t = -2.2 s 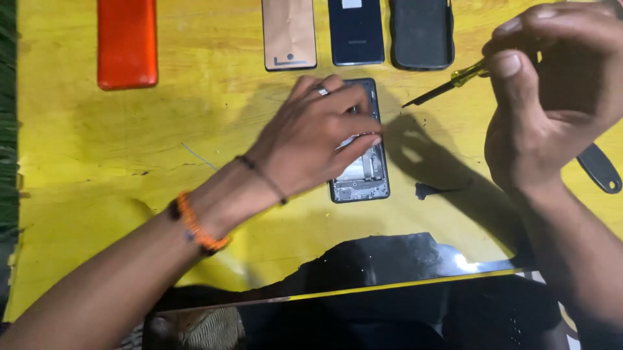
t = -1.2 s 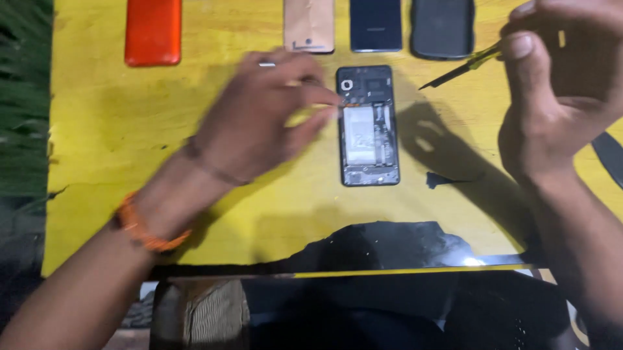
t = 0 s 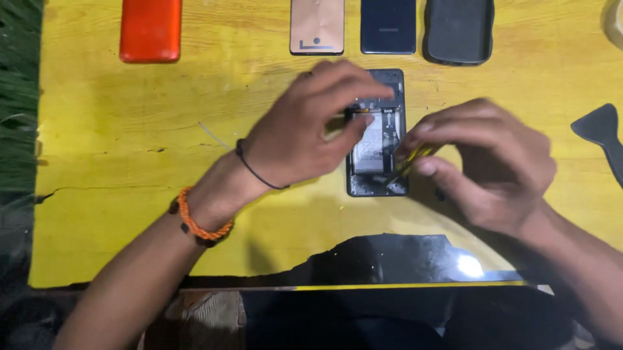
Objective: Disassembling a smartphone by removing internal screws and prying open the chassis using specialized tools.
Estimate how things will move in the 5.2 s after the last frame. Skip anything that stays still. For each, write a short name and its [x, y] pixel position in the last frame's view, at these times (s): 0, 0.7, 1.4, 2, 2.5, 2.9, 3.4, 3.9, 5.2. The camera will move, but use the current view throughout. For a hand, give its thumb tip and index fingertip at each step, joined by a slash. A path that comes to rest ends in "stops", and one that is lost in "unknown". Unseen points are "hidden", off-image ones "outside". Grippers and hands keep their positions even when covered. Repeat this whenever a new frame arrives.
yellow-handled screwdriver: [411, 160] [387, 169] [386, 183] [384, 179] [385, 178] stops
left hand: [373, 118]/[389, 94] [360, 154]/[369, 142] [363, 152]/[369, 143] [361, 152]/[368, 144] [380, 185]/[367, 188] [386, 198]/[387, 177] [379, 190]/[391, 163] [385, 198]/[380, 172] [385, 189]/[382, 180]
right hand: [415, 161]/[424, 133] [382, 172]/[387, 149] [378, 204]/[396, 172] [397, 190]/[375, 172] [409, 171]/[370, 173] [382, 199]/[395, 164] [388, 191]/[382, 171] [384, 203]/[381, 169] [396, 196]/[378, 169]

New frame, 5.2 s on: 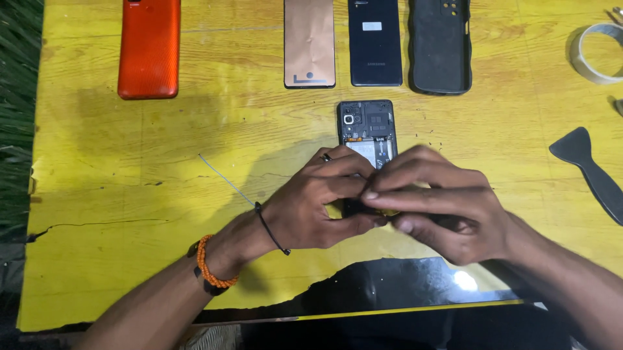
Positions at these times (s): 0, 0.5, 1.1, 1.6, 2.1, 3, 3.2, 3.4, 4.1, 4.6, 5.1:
yellow-handled screwdriver: [386, 211] [389, 217] [385, 214] [387, 213] [386, 221] hidden hidden hidden [399, 195] [483, 122] [494, 126]
left hand: [382, 218]/[379, 209] [383, 228]/[381, 199] [377, 217]/[378, 211] [382, 220]/[369, 215] [382, 222]/[370, 201] [378, 224]/[370, 213] [387, 230]/[382, 201] [368, 205]/[369, 192] [381, 213]/[375, 205] [404, 185]/[407, 179] [419, 161]/[420, 162]
right hand: [394, 225]/[375, 201] [385, 244]/[375, 204] [392, 224]/[375, 201] [393, 220]/[371, 204] [397, 218]/[371, 215] [401, 224]/[374, 218] [384, 237]/[375, 213] [393, 225]/[373, 217] [406, 201]/[406, 179] [519, 105]/[541, 78] [520, 109]/[535, 85]

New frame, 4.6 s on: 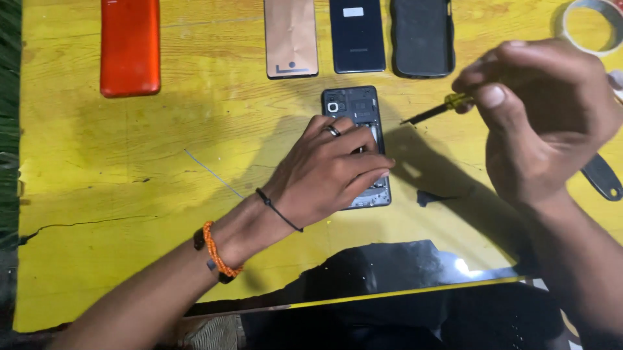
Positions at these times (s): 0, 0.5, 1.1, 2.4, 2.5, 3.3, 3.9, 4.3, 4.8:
yellow-handled screwdriver: [454, 102] [464, 107] [363, 165] [354, 174] [355, 172] [356, 174] [413, 161] [399, 154] [386, 164]
thin dark metal pry blade: [426, 115] [435, 118] [349, 180] hidden hidden hidden hidden hidden [361, 183]
left hand: [386, 171]/[388, 165] [401, 147]/[403, 148] [325, 169]/[334, 151] [325, 171]/[335, 152] [325, 170]/[334, 152] [322, 168]/[333, 157] [332, 177]/[341, 163] [334, 179]/[341, 167] [377, 194]/[363, 168]
right hand: [487, 83]/[507, 55] [486, 86]/[498, 61] [360, 176]/[358, 146] [357, 190]/[348, 162] [356, 190]/[349, 159] [360, 191]/[355, 160] [414, 160]/[410, 153] [400, 160]/[392, 148] [385, 174]/[396, 138]

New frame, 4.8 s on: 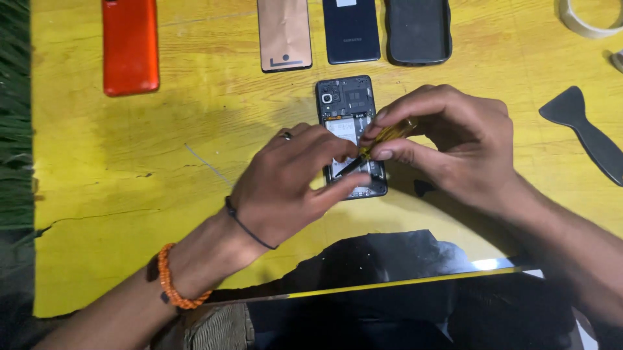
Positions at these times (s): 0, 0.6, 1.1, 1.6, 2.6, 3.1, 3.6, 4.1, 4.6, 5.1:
yellow-handled screwdriver: [373, 148] [506, 58] [489, 82] stops
thin dark metal pry blade: [349, 168] [338, 108] [340, 134] [341, 171] [330, 179] [330, 181] [330, 181] [329, 180] [328, 179] [333, 178]
left hand: [368, 180]/[353, 154] [336, 120]/[342, 100] [335, 140]/[339, 129] [329, 142]/[325, 141] [322, 143]/[324, 140] [325, 149]/[327, 141] stops
right hand: [374, 159]/[384, 122] [479, 45]/[500, 7] [371, 140]/[370, 111] [353, 178]/[352, 169] [341, 193]/[339, 177] [341, 194]/[340, 184] [340, 189]/[342, 179] [340, 194]/[343, 187] [341, 192]/[332, 178] [344, 193]/[338, 177]

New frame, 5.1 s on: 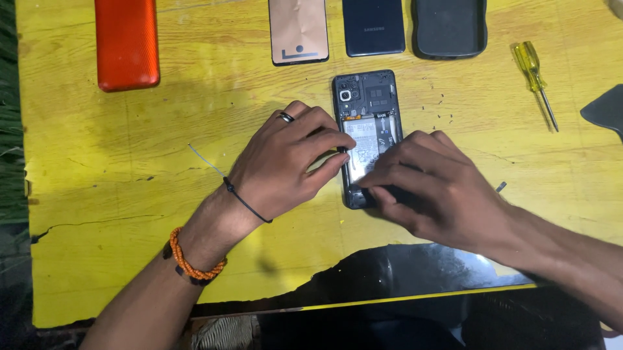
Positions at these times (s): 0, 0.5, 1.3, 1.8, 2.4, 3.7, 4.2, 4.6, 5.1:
thin dark metal pry blade: [354, 188] [352, 189] [350, 191] [349, 189] [345, 194] [346, 193] [399, 175] [399, 187] [403, 191]
right hand: [366, 204]/[361, 186] [367, 200]/[359, 187] [362, 204]/[358, 188] [359, 201]/[362, 187] [358, 203]/[361, 190] [355, 203]/[359, 192] [410, 188]/[409, 171] [410, 201]/[404, 182] [416, 205]/[410, 193]

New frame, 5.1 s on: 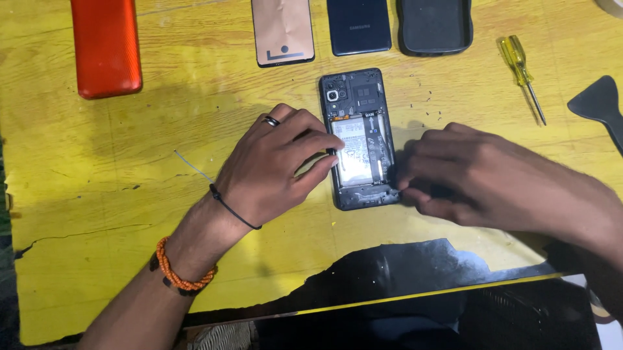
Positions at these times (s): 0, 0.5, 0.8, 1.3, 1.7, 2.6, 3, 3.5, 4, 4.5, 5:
thin dark metal pry blade: [394, 191] [393, 186] [395, 184] [394, 188] [394, 191] [399, 187] [393, 187] [437, 135] [528, 51] hidden hidden
left hand: [335, 157]/[339, 148] [335, 157]/[339, 148] [335, 157]/[339, 148] [335, 158]/[339, 147] [336, 156]/[340, 147] [336, 155]/[340, 146] [337, 155]/[339, 146] [340, 152]/[345, 146] [342, 158]/[350, 140] [343, 157]/[351, 142] [341, 159]/[349, 145]
right hand: [408, 204]/[401, 192] [407, 201]/[396, 183] [409, 197]/[394, 185] [404, 206]/[394, 188] [403, 202]/[395, 190] [415, 204]/[398, 189] [411, 205]/[398, 187] [451, 146]/[456, 123] [533, 59]/[544, 54] [502, 106]/[495, 94] [500, 92]/[491, 90]

